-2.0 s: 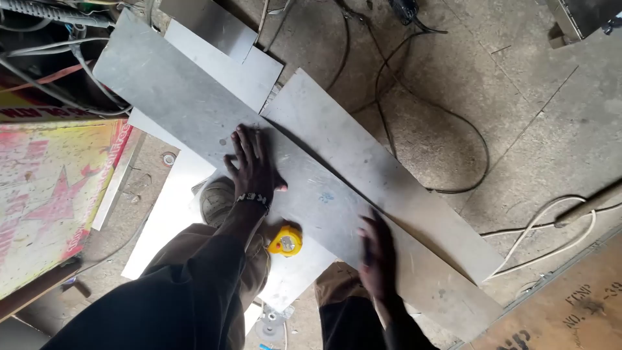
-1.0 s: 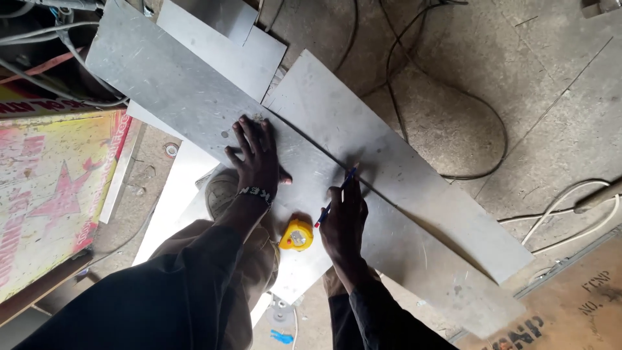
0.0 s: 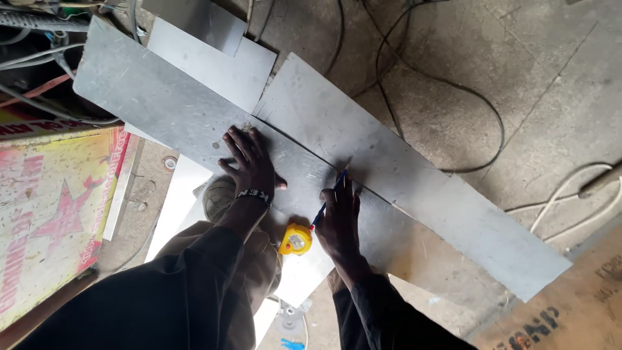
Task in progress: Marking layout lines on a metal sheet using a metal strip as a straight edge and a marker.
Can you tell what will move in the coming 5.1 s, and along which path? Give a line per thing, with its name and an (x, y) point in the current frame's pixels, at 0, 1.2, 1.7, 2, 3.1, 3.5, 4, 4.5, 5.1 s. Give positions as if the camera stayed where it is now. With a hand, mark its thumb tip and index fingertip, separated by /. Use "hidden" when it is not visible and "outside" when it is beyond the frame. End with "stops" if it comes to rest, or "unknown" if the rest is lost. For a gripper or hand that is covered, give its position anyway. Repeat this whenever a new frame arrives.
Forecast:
blue pencil with red end: (330, 198) (383, 225) (381, 225) (380, 226) (360, 274) (364, 274) (364, 275) (372, 254) (361, 231)
left hand: (287, 190)/(252, 131) (281, 188)/(253, 135) (280, 191)/(252, 136) (280, 193)/(253, 135) (281, 194)/(253, 138) (283, 192)/(254, 136) (281, 192)/(255, 136) (278, 191)/(254, 138) (275, 169)/(255, 134)
right hand: (323, 214)/(321, 197) (365, 231)/(371, 225) (364, 232)/(371, 226) (362, 233)/(369, 226) (380, 257)/(368, 262) (382, 255)/(374, 267) (384, 254)/(374, 266) (369, 237)/(388, 223) (345, 235)/(351, 232)

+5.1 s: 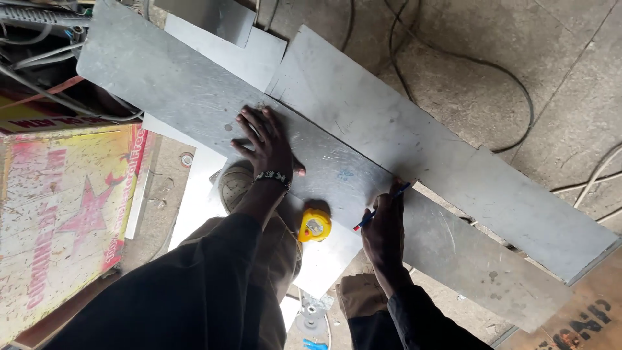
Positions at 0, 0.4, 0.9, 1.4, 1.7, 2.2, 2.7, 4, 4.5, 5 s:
blue pencil with red end: (384, 206) (384, 206) (381, 204) (382, 202) (381, 202) (380, 201) (431, 229) (446, 189) (410, 170) (378, 150)
left hand: (290, 147)/(268, 107) (307, 174)/(266, 110) (305, 175)/(265, 108) (303, 175)/(264, 108) (304, 175)/(264, 109) (295, 148)/(267, 104) (295, 155)/(268, 106) (299, 172)/(265, 107) (303, 169)/(267, 106) (306, 175)/(266, 107)
right hand: (366, 212)/(373, 207) (368, 211)/(375, 207) (365, 209)/(371, 206) (368, 211)/(374, 207) (366, 210)/(372, 205) (363, 208)/(370, 203) (425, 204)/(421, 194) (425, 179)/(420, 181) (394, 162)/(394, 166) (366, 147)/(367, 153)

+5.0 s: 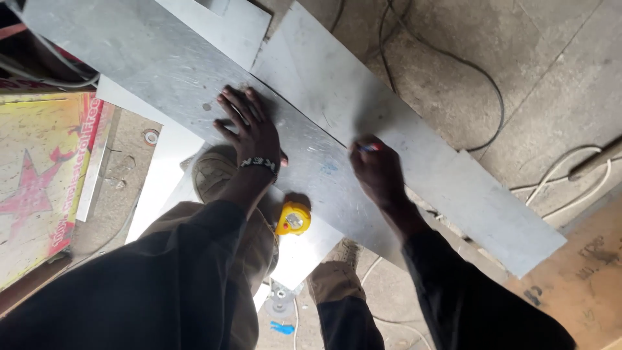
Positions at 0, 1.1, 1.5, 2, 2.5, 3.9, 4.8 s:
blue pencil with red end: (365, 149) (272, 81) (275, 85) (447, 249) (483, 285) (424, 216) (395, 220)
left hand: (288, 168)/(248, 92) (270, 141)/(249, 92) (283, 162)/(248, 92) (285, 164)/(245, 94) (285, 166)/(244, 95) (287, 172)/(241, 101) (287, 170)/(249, 104)
right hand: (354, 145)/(354, 151) (249, 70)/(241, 71) (255, 72)/(246, 73) (435, 230)/(416, 223) (435, 252)/(458, 259) (411, 215)/(418, 214) (379, 218)/(389, 213)

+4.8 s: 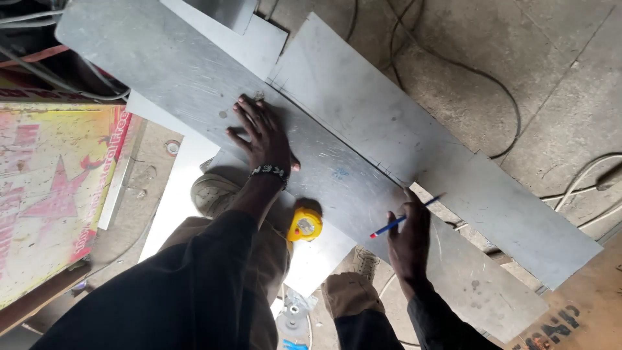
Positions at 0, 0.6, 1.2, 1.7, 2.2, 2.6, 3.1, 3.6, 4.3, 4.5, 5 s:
blue pencil with red end: (405, 217) (377, 208) (455, 191) (422, 193) (421, 191) (394, 176) (357, 149) (322, 101) (294, 80) (284, 82) (283, 78)
left hand: (297, 170)/(261, 104) (294, 171)/(256, 103) (295, 169)/(256, 103) (293, 164)/(255, 101) (288, 160)/(253, 100) (292, 169)/(252, 101) (292, 171)/(254, 103) (275, 139)/(254, 102) (264, 129)/(251, 101) (265, 130)/(252, 101) (271, 148)/(255, 105)
right hand: (389, 215)/(399, 209) (360, 212)/(371, 212) (425, 177)/(418, 177) (401, 185)/(396, 182) (401, 180)/(399, 181) (372, 164)/(369, 165) (338, 141)/(333, 140) (299, 101)/(297, 99) (274, 88)/(274, 87) (261, 79)/(255, 80) (262, 78)/(263, 79)

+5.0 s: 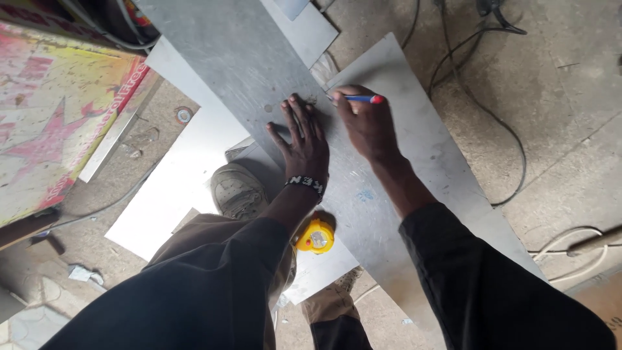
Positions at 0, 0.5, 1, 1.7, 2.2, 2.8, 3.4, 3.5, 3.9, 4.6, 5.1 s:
long scratched metal strip: (341, 171) (342, 170) (344, 168) (345, 176) (342, 180) (340, 181) (330, 182) stops
blue pencil with red end: (357, 98) (377, 121) (376, 132) (417, 242) (411, 242) (438, 269) (430, 257) stops
left hand: (309, 156)/(309, 110) (309, 155)/(308, 108) (314, 164)/(310, 108) (329, 188)/(309, 113) (322, 189)/(311, 114) (321, 172)/(310, 119) (314, 194)/(298, 123) (315, 195)/(299, 123) (315, 194)/(298, 121) (315, 190)/(300, 120) (314, 188)/(302, 119)
right hand: (335, 93)/(335, 93) (360, 124)/(367, 133) (357, 131)/(356, 124) (406, 236)/(409, 217) (396, 242)/(402, 227) (419, 261)/(435, 255) (414, 250)/(420, 251) (415, 251)/(421, 253) stops

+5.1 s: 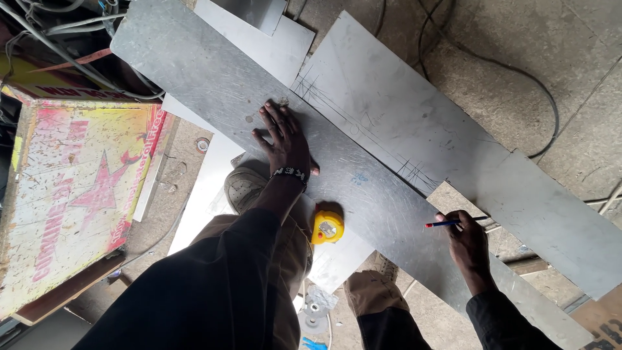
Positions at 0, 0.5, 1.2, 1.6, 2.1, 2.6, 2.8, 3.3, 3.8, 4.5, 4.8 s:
blue pencil with red end: (457, 222) (456, 220) (463, 217) (462, 215) (463, 215) (462, 215) (462, 215) (462, 215) (482, 244) (456, 194) (445, 188)
left hand: (316, 173)/(284, 109) (305, 136)/(290, 105) (304, 144)/(290, 105) (303, 141)/(290, 106) (301, 138)/(292, 106) (309, 143)/(288, 106) (307, 142)/(287, 107) (305, 141)/(287, 108) (304, 125)/(289, 106) (307, 136)/(289, 104) (306, 140)/(286, 104)
right hand: (437, 214)/(444, 220) (437, 215)/(445, 220) (441, 209)/(448, 215) (442, 209)/(447, 214) (441, 209)/(448, 214) (440, 211)/(448, 216) (440, 210)/(447, 216) (441, 209)/(448, 215) (480, 227)/(477, 218) (436, 186)/(433, 188) (422, 176)/(417, 181)

